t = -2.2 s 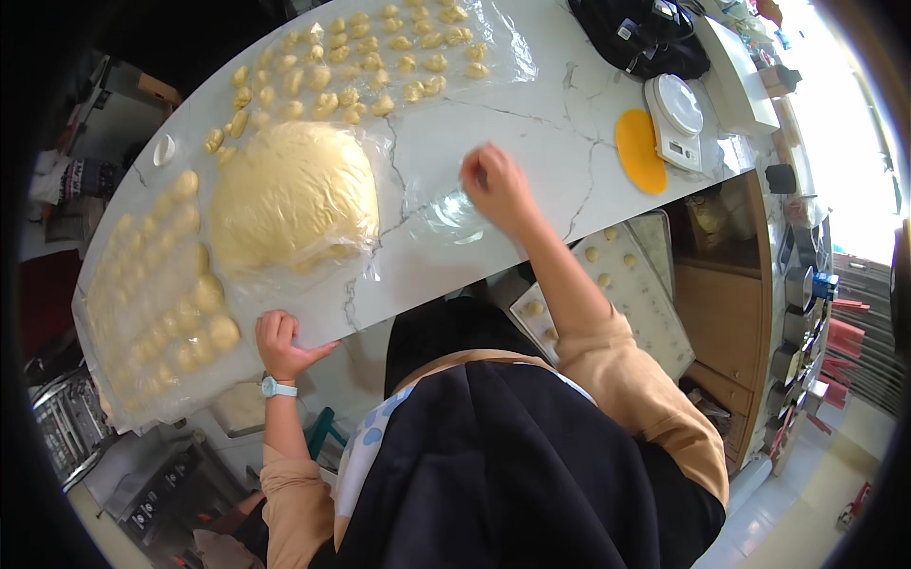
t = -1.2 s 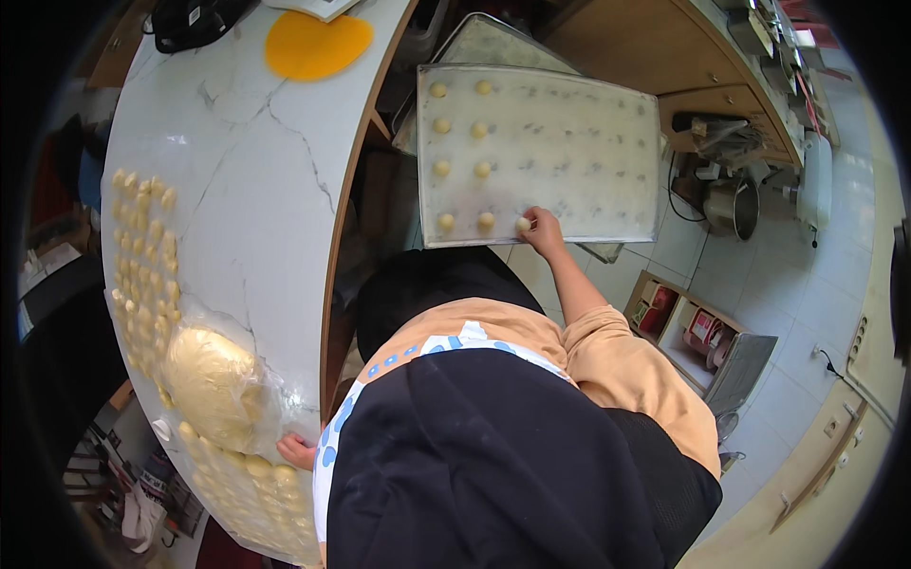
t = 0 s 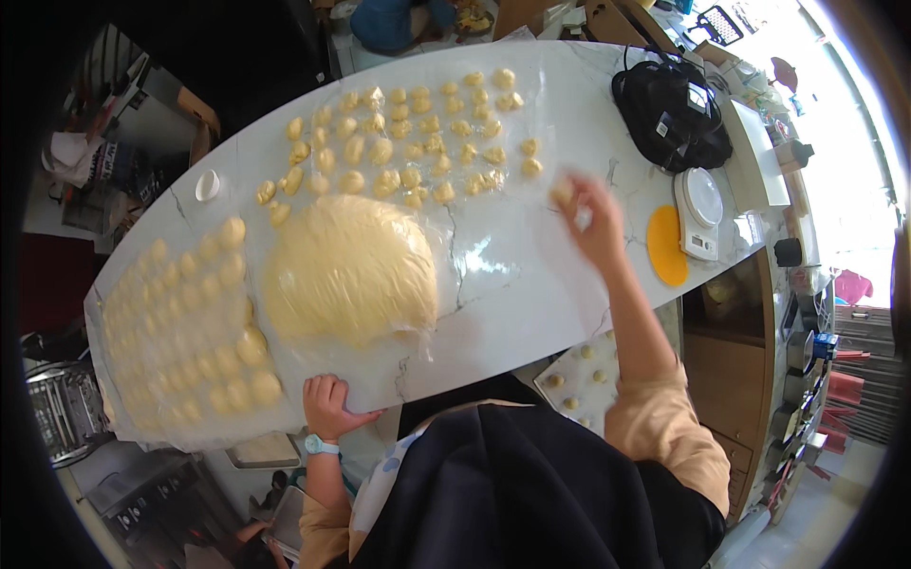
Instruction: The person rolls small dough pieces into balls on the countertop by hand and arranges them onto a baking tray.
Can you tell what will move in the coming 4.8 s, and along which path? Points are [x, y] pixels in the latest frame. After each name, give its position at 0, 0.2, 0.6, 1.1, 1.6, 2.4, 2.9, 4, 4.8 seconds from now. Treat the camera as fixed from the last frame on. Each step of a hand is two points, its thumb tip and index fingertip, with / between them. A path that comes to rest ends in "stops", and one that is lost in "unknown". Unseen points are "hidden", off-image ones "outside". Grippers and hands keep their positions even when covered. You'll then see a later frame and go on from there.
small dough ball: [562, 193] [533, 307] [534, 286] [542, 294] [550, 303] [661, 341] [611, 396] hidden hidden
small dough ball: [510, 101] [510, 101] [510, 101] [510, 101] [510, 101] hidden hidden [541, 301] [560, 304]
left hand: [379, 408]/[342, 395] [377, 409]/[341, 396] [376, 408]/[339, 400] [379, 405]/[342, 391] [379, 409]/[341, 397] [348, 397]/[316, 393] [337, 387]/[303, 380] [386, 415]/[348, 396] [378, 406]/[344, 391]
right hand: [548, 206]/[551, 185] [528, 310]/[532, 293] [535, 262]/[539, 259] [508, 269]/[511, 266] [535, 292]/[539, 291] [645, 342]/[650, 321] [598, 398]/[611, 394] [532, 297]/[538, 292] [539, 291]/[545, 294]

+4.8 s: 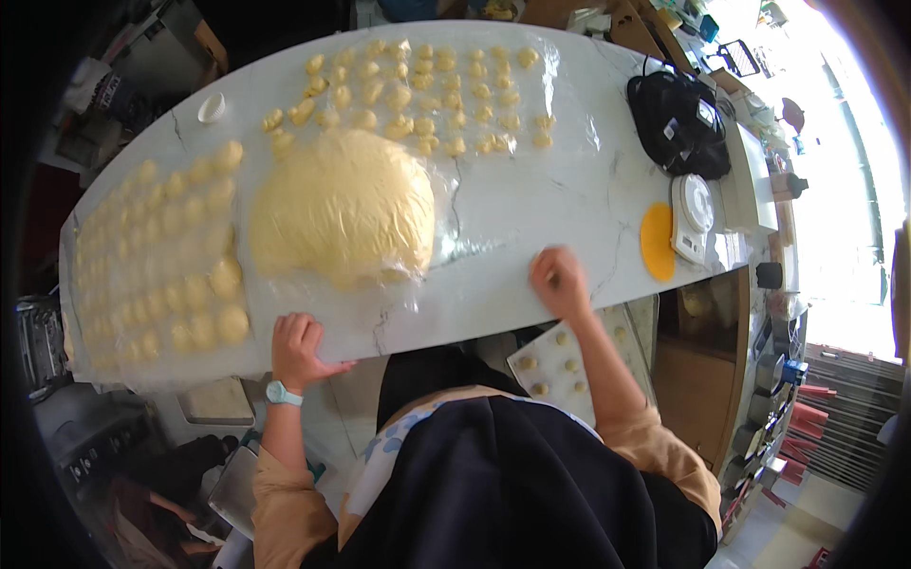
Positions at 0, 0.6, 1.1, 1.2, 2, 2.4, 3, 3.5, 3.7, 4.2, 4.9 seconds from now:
small dough ball: [552, 277] [544, 264] [537, 252] [528, 252] [525, 268] [619, 344] [606, 366] stops
small dough ball: [527, 57] [527, 57] [527, 57] [527, 57] [527, 57] [527, 57] [527, 57] [527, 57] [527, 57] [527, 57] [566, 204]
left hand: [350, 359]/[317, 336] [346, 356]/[315, 338] [346, 352]/[312, 336] [346, 356]/[311, 339] [340, 352]/[304, 336] [321, 347]/[282, 333] [304, 346]/[275, 331] [346, 368]/[315, 343] [353, 371]/[321, 345] [354, 367]/[319, 342] [354, 364]/[319, 338]
right hand: [533, 262]/[539, 265] [497, 254]/[500, 251] [531, 265]/[547, 232] [528, 261]/[542, 227] [516, 276]/[537, 244] [617, 341]/[617, 332] [629, 346]/[638, 344] [559, 89]/[564, 91] [558, 49]/[552, 39] [535, 70]/[535, 75] [551, 212]/[565, 189]

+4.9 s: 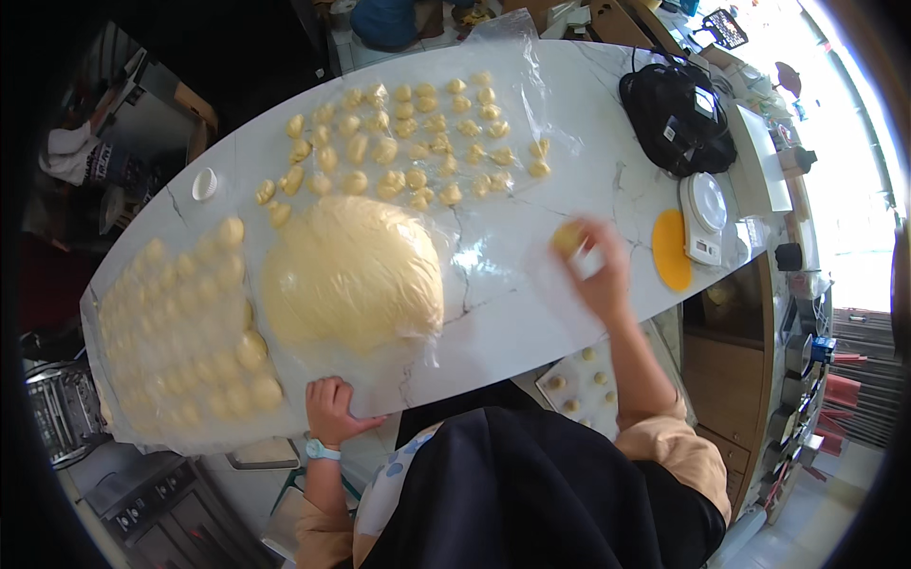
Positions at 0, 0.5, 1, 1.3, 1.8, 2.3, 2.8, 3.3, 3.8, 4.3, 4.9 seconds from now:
small dough ball: [568, 239] hidden hidden hidden [559, 303] [542, 290] [561, 299] [581, 309] [652, 360] hidden hidden
left hand: [385, 414]/[348, 395] [379, 406]/[343, 398] [378, 405]/[343, 396] [380, 405]/[345, 395] [377, 407]/[340, 401] [379, 407]/[339, 400] [380, 404]/[341, 399] [361, 398]/[322, 391] [339, 395]/[296, 383] [359, 409]/[325, 389] [331, 377]/[324, 384]
right hand: [553, 249]/[564, 224] [538, 271]/[542, 270] [509, 291]/[513, 291] [516, 258]/[522, 255] [545, 291]/[547, 287] [540, 296]/[552, 257] [544, 260]/[546, 257] [557, 313]/[569, 281] [643, 357]/[654, 356] [659, 341]/[665, 339] [318, 138]/[305, 134]

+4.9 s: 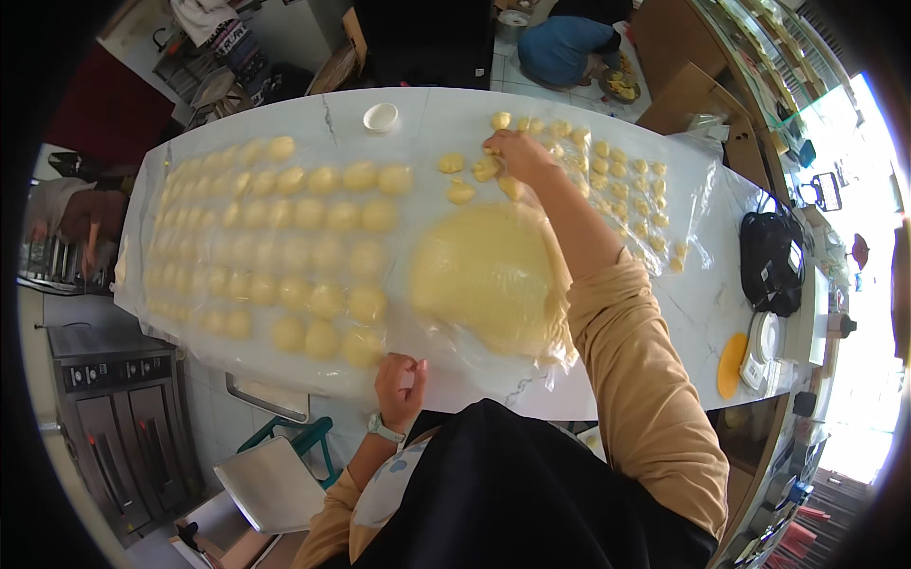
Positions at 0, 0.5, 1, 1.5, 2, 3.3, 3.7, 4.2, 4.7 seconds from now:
small dough ball: [494, 147] [636, 379] [668, 369] [660, 368] [652, 368] [644, 494] [692, 458] [662, 348] [661, 349]
small dough ball: [485, 168] [485, 168] [525, 134] [617, 348] stops
small dough ball: [450, 162] [440, 185] [538, 249] [621, 313] [618, 305] stops
small dough ball: [458, 191] [458, 191] [458, 191] [458, 191] [436, 162] hidden [619, 361] [570, 376] [566, 380]
small dough ball: [501, 121] [501, 121] [501, 121] [501, 121] [501, 121] [661, 347] [678, 308] stops
left hand: [427, 364]/[417, 368] [452, 186]/[443, 163] [515, 145]/[510, 130] [608, 342]/[637, 305] [439, 159]/[433, 153] [655, 349]/[660, 332] [612, 352]/[617, 335] [550, 399]/[558, 368] [479, 407]/[499, 366]
right hand: [496, 142]/[485, 132] [652, 362]/[654, 360] [679, 353]/[684, 350] [664, 339]/[667, 343] [646, 358]/[650, 358] [637, 487]/[645, 483] [674, 444]/[685, 438] [631, 331]/[651, 309] [640, 342]/[655, 309]

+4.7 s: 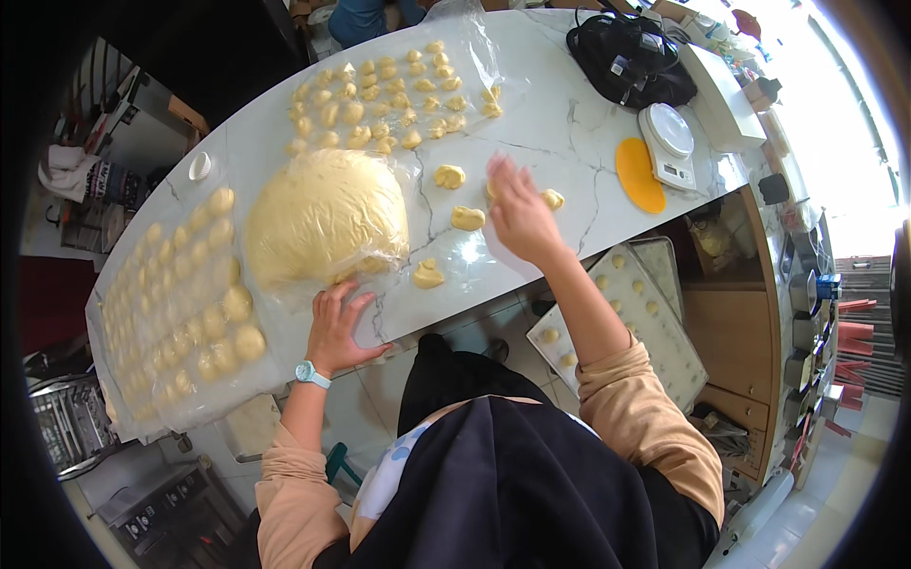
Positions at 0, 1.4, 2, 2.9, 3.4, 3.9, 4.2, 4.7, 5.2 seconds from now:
small dough ball: [494, 188] [546, 233] [587, 233] [593, 347] [591, 404] stops
small dough ball: [467, 218] [467, 218] [467, 218] [467, 218] [513, 257] hidden hidden hidden [542, 232]
left hand: [385, 346]/[369, 296] [382, 346]/[364, 301] [367, 340]/[349, 295] [356, 339]/[337, 296] [379, 343]/[355, 302] stops
right hand: [499, 201]/[495, 160] [529, 218]/[532, 214] [568, 243]/[578, 218] [615, 339]/[625, 332] [500, 248]/[509, 234] [512, 192]/[515, 190] [530, 199]/[532, 196] [490, 209]/[494, 205] [521, 220]/[524, 217]

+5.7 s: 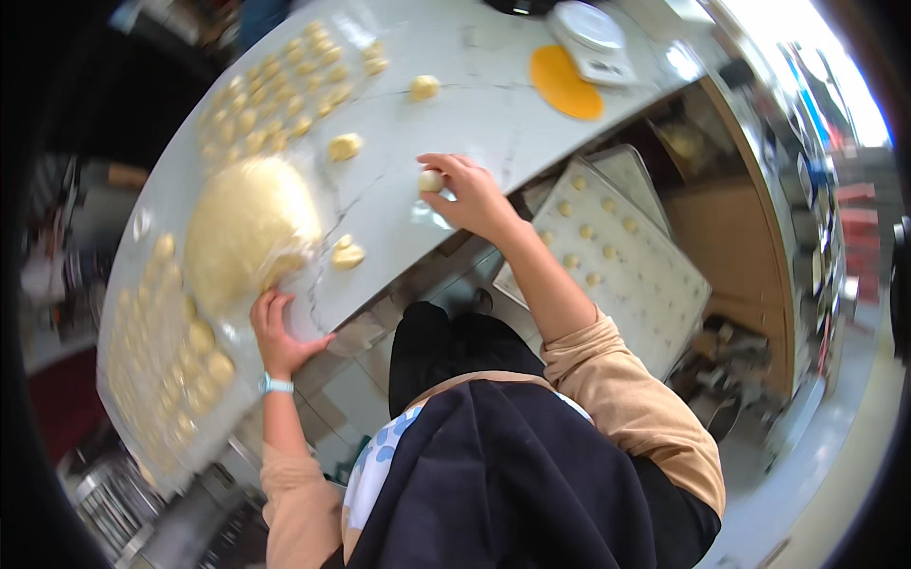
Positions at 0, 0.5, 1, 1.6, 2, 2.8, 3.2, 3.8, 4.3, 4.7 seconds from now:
small dough ball: [430, 181] [627, 308] hidden hidden hidden hidden hidden [604, 294] stops
small dough ball: [347, 253] [347, 253] [347, 253] [427, 163] hidden hidden [411, 187] [455, 187] [444, 185] [435, 183]
right hand: [434, 200]/[431, 158] [612, 309]/[622, 304] [591, 244]/[597, 235] [421, 152]/[415, 141] [417, 143]/[418, 135] [403, 173]/[406, 168] [403, 181]/[397, 170] [438, 186]/[434, 178] [417, 160]/[416, 155] [430, 201]/[427, 163]

